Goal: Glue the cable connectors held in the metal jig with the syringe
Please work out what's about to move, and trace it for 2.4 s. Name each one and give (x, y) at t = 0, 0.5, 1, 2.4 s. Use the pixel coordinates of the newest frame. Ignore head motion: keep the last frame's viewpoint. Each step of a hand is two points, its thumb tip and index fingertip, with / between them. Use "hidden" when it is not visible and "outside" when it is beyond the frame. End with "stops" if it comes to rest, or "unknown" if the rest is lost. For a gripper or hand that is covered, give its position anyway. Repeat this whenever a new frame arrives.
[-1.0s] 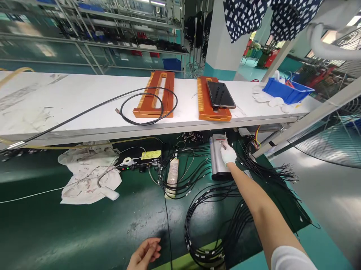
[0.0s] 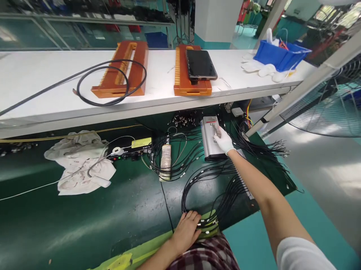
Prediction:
metal jig with black cables: (226, 194) (225, 184) (220, 201) (145, 213)
left hand: (200, 232)/(202, 220) (205, 236)/(202, 229) outside (128, 226)/(128, 218)

